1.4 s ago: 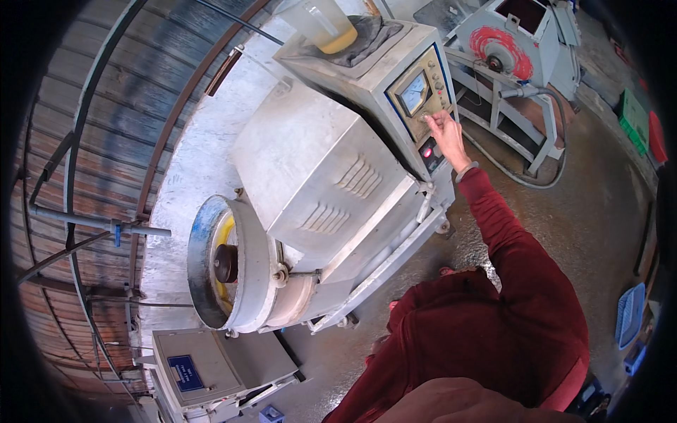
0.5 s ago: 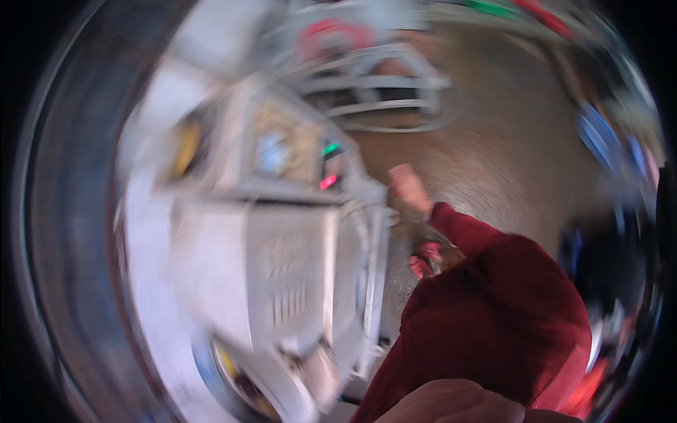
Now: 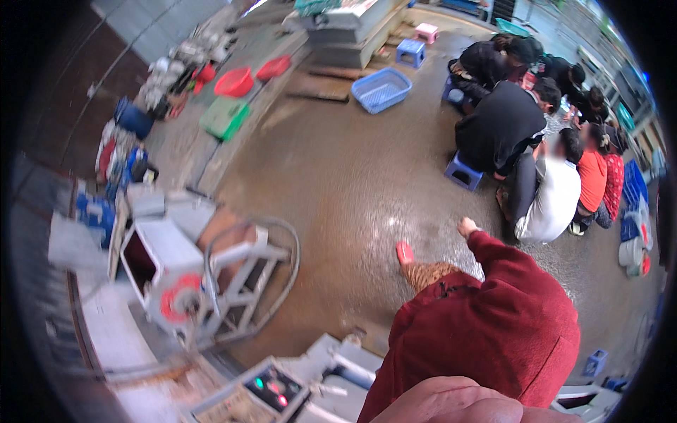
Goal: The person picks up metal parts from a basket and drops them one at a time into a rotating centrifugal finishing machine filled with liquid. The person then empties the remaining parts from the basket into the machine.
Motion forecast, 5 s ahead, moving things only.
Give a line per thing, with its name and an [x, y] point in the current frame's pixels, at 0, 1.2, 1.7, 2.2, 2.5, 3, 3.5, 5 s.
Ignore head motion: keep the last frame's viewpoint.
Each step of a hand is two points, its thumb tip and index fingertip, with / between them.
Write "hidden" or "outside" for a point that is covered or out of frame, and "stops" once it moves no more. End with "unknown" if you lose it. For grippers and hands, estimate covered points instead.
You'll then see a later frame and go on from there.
teal basket of metal hooks: hidden [518, 35] [518, 35] [518, 35] [518, 35] [518, 35] [519, 42] [521, 8]
teal basket of metal hooks: hidden [517, 47] [517, 47] [517, 47] [517, 47] [517, 47] hidden [537, 32]
left hand: [349, 339]/[350, 341] [403, 25]/[403, 29] [412, 3]/[410, 7] outside outside [510, 25]/[507, 27] [514, 32]/[514, 35] [539, 21]/[538, 22]
right hand: [457, 223]/[460, 226] [496, 86]/[490, 101] [491, 23]/[487, 31] [502, 31]/[498, 37] [522, 38]/[517, 42] [528, 50]/[524, 56] [526, 60]/[525, 64] outside

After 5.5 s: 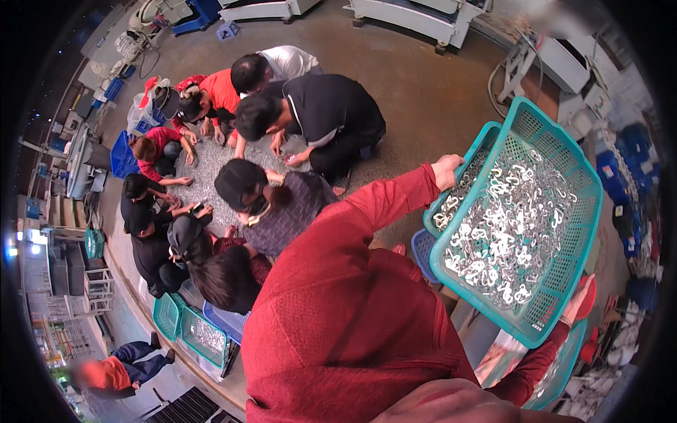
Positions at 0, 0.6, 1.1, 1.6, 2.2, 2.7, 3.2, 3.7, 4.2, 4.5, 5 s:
teal basket of metal hooks: [516, 220] [515, 227] [509, 248] [501, 338] [453, 336] [440, 322] [440, 312] [481, 291] [563, 318] [577, 329] [604, 289]
teal basket of metal hooks: [461, 190] [449, 197] [416, 227] [376, 347] hidden hidden [482, 276] stops
left hand: [462, 157]/[472, 163] [449, 167]/[461, 172] [416, 212]/[429, 213] [373, 343]/[386, 334] [366, 358]/[380, 350] [368, 346]/[382, 339] [402, 351]/[394, 347] [430, 363]/[426, 346] [493, 412]/[491, 397] [503, 422]/[500, 405] [554, 380]/[551, 365]
right hand: [592, 273]/[573, 263] [590, 274]/[570, 263] [592, 252]/[573, 247] [589, 275]/[561, 274] [527, 274]/[515, 285] [506, 270]/[498, 283] [497, 283]/[490, 281] [542, 291]/[535, 268] [508, 308]/[515, 252] [517, 300]/[518, 281] unknown

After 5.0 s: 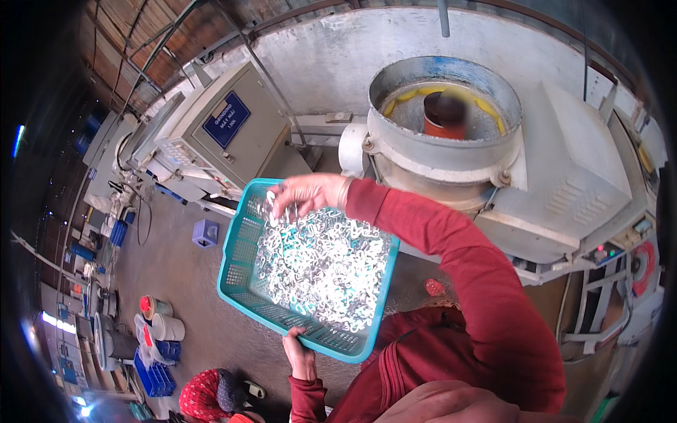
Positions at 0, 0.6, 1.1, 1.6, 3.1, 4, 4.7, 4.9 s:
teal basket of metal hooks: [310, 269] [315, 252] [312, 238] [312, 231] [318, 221] [315, 200] [320, 209] [316, 207]
handful of metal hooks: [284, 206] [379, 101] [438, 68] [477, 103] hidden hidden hidden hidden
handful of metal hooks: hidden hidden hidden hidden [309, 151] [411, 73] hidden hidden
left hand: [301, 330]/[297, 323] [332, 313]/[330, 313] [335, 301]/[331, 298] [324, 301]/[319, 297] [328, 275]/[320, 272] [338, 255]/[336, 258] [333, 261]/[326, 262] [338, 254]/[324, 255]
right hand: [275, 216]/[274, 208] [374, 95]/[372, 100] [428, 61]/[430, 63] [480, 109]/[481, 103] [300, 149]/[291, 152] [408, 65]/[409, 66] [399, 73]/[385, 60] [354, 188]/[315, 176]

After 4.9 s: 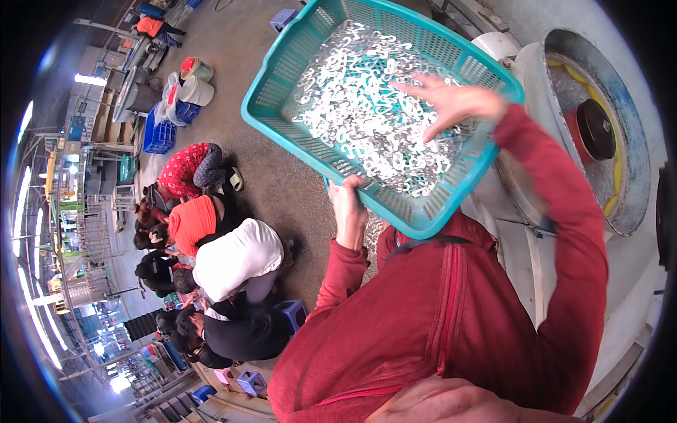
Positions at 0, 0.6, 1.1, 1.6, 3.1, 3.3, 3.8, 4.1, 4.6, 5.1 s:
teal basket of metal hooks: [381, 111] [374, 121] [386, 107] [391, 103] [387, 122] [377, 131] [370, 124] [373, 119] [371, 114] [380, 112]
handful of metal hooks: hidden [395, 147] [455, 77] [589, 97] hidden hidden hidden hidden hidden hidden
handful of metal hooks: hidden hidden hidden hidden hidden hidden [392, 112] [486, 51] [565, 78] [638, 119]
left hand: [362, 180]/[348, 166] [363, 179]/[353, 173] [351, 175]/[346, 163] [353, 177]/[350, 175] [374, 189]/[365, 176] [361, 191]/[352, 179] [346, 184]/[337, 175] [340, 182]/[333, 169] [340, 182]/[333, 175] [342, 183]/[339, 184]
right hand: [436, 134]/[404, 81] [390, 143]/[399, 135] [440, 64]/[443, 61] [596, 81]/[590, 75] [324, 120]/[331, 91] [356, 160]/[340, 138] [388, 118]/[380, 105] [484, 63]/[471, 40] [571, 61]/[568, 62] [634, 113]/[635, 113]

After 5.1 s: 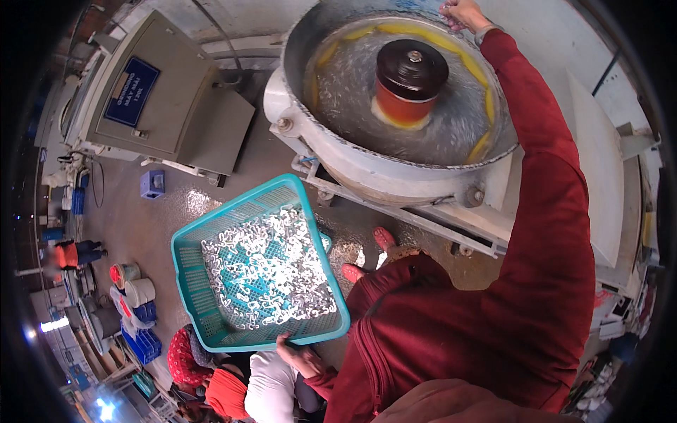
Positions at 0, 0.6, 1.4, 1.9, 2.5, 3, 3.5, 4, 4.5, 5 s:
teal basket of metal hooks: [260, 266] [262, 280] [257, 288] [258, 273] [257, 267] [259, 268] [260, 266] [257, 268] [261, 284] [258, 279]
handful of metal hooks: hidden hidden [283, 286] [253, 279] [347, 98] [432, 35] [465, 78] hidden hidden hidden
left hand: [285, 335]/[285, 335] [289, 322]/[277, 321] [290, 323]/[281, 323] [280, 321]/[269, 314] [284, 324]/[275, 316] [284, 327]/[283, 323] [286, 327]/[281, 318] [286, 324]/[282, 323] [291, 322]/[280, 320] [294, 327]/[282, 321]
right hand: [442, 18]/[443, 15] [303, 229]/[266, 211] [286, 295]/[278, 286] [250, 295]/[231, 266] [338, 86]/[338, 82] [432, 34]/[431, 32] [478, 76]/[474, 67] [462, 161]/[448, 144] [297, 266]/[259, 244] [302, 270]/[288, 267]

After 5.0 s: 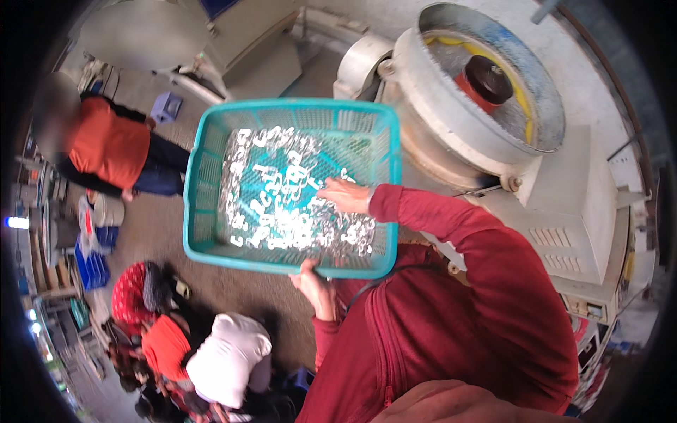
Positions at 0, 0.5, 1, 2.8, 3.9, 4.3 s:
handful of metal hooks: hidden [319, 176] [466, 24] hidden hidden hidden
handful of metal hooks: hidden hidden hidden hidden [309, 207] [361, 128]
left hand: [315, 261]/[297, 253] [301, 261]/[290, 250] [299, 261]/[291, 252] [303, 258]/[296, 257] [300, 260]/[282, 250] [293, 254]/[285, 244]
right hand: [336, 204]/[321, 197] [318, 190]/[308, 176] [466, 25]/[456, 6] [490, 57]/[470, 36] [299, 212]/[298, 207] [349, 123]/[348, 121]

